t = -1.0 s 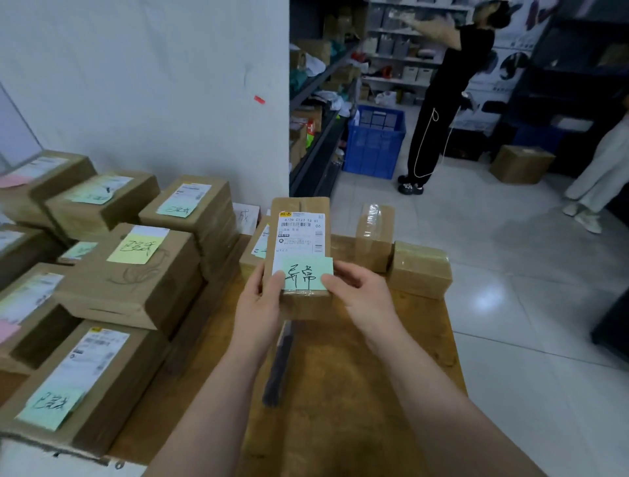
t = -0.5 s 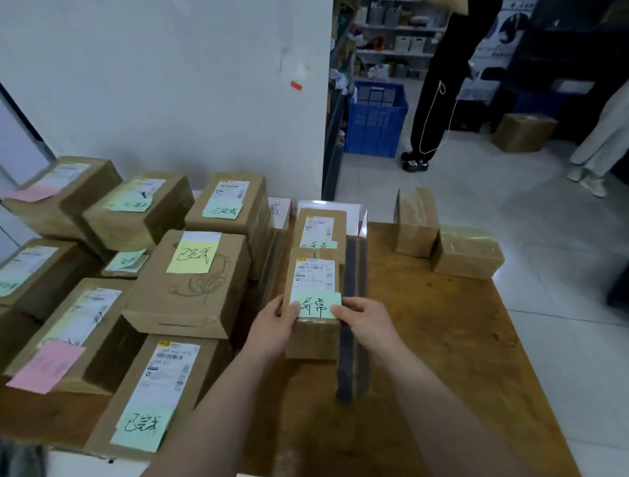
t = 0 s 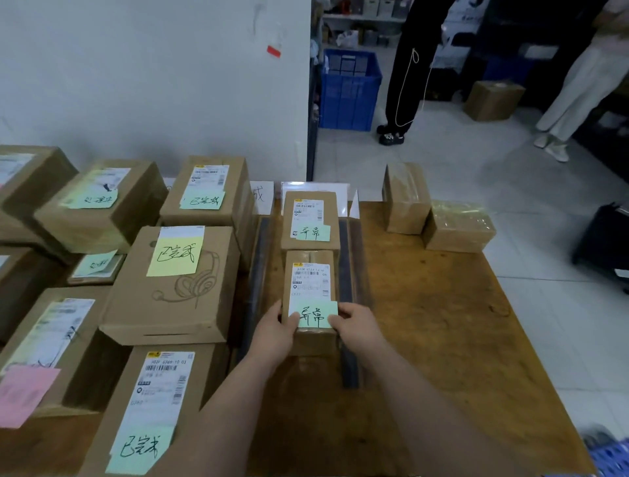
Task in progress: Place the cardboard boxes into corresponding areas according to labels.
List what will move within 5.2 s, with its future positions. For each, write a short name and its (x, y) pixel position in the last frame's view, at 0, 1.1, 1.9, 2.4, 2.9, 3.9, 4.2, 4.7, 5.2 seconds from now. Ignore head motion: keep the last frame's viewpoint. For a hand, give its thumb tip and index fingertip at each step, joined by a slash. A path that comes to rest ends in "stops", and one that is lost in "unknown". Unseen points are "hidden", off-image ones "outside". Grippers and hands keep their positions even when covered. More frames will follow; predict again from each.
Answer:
tape-wrapped cardboard box with yellowish label and green note: (459, 227) (459, 227) (459, 219) (475, 276) (481, 313) (466, 329) (468, 323) (417, 283) (319, 369)
left hand: (295, 311)/(286, 296) (423, 253)/(406, 234) (449, 223)/(428, 220) (447, 246)/(450, 260) (454, 295)/(454, 295) (464, 329)/(443, 318) (473, 328)/(449, 304) (424, 301)/(398, 274) (305, 394)/(282, 360)
right hand: (330, 315)/(328, 306) (468, 270)/(474, 254) (487, 229)/(483, 226) (524, 246)/(503, 264) (528, 283)/(520, 298) (509, 323)/(504, 315) (495, 324)/(503, 296) (457, 287)/(464, 252) (347, 371)/(360, 336)

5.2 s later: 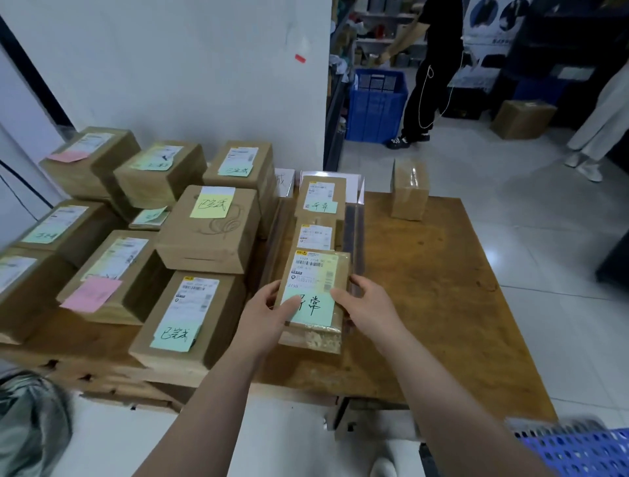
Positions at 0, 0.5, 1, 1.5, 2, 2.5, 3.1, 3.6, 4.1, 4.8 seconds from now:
tape-wrapped cardboard box with yellowish label and green note: (313, 298) (307, 321) (306, 323) (304, 312) stops
narrow taped cardboard box with handwritten number and green note: (410, 189) (410, 189) (410, 189) (410, 189) (410, 189) (410, 182) (432, 222) (449, 242) (442, 250) (383, 165)
left hand: (298, 295)/(284, 277) (294, 324)/(285, 308) (292, 312)/(283, 297) (370, 243)/(359, 225) (431, 191)/(416, 180) (432, 191)/(406, 175) (420, 215)/(415, 222) (441, 226)/(425, 235) (437, 248)/(426, 243) (378, 176)/(368, 166)
right hand: (332, 286)/(347, 270) (315, 322)/(325, 305) (317, 311)/(323, 298) (409, 253)/(426, 239) (457, 209)/(465, 200) (455, 204)/(458, 197) (465, 206)/(450, 211) (469, 237)/(471, 227) (462, 249)/(460, 249) (406, 168)/(403, 163)

